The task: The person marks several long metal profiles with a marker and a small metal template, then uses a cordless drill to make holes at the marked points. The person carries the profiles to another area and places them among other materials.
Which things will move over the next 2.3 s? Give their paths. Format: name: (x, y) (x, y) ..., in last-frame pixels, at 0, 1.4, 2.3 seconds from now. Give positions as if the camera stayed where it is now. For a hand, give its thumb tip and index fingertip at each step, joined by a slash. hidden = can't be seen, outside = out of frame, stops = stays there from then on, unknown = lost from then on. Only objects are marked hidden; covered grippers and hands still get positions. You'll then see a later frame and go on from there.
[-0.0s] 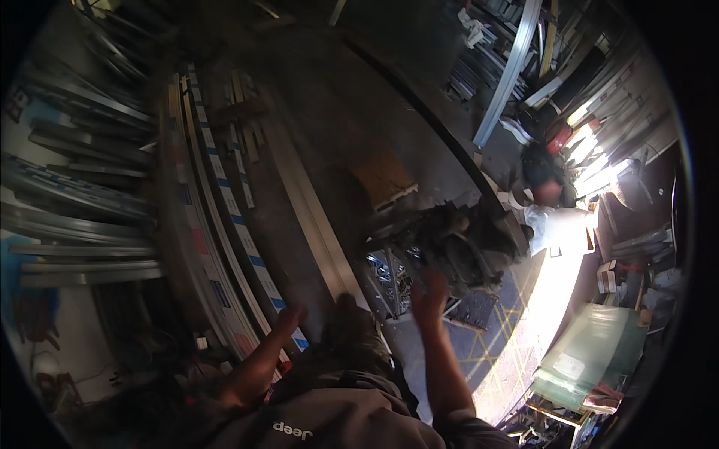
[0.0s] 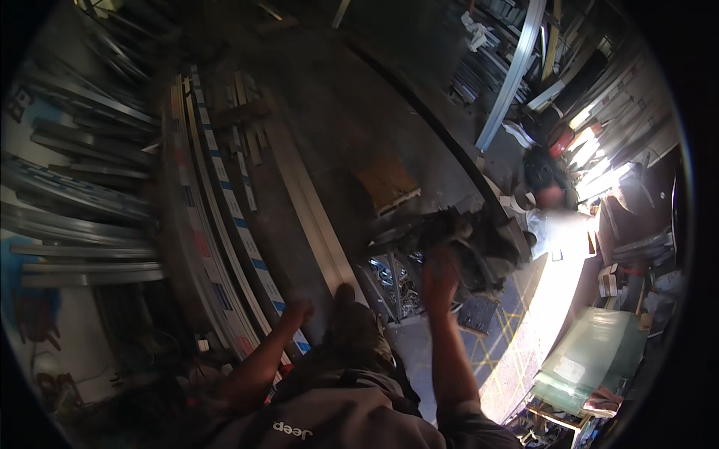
left hand: (306, 302)/(313, 307) (283, 114)/(283, 120) (244, 82)/(249, 85)
right hand: (428, 275)/(433, 264) (364, 93)/(369, 95) (322, 16)/(323, 18)

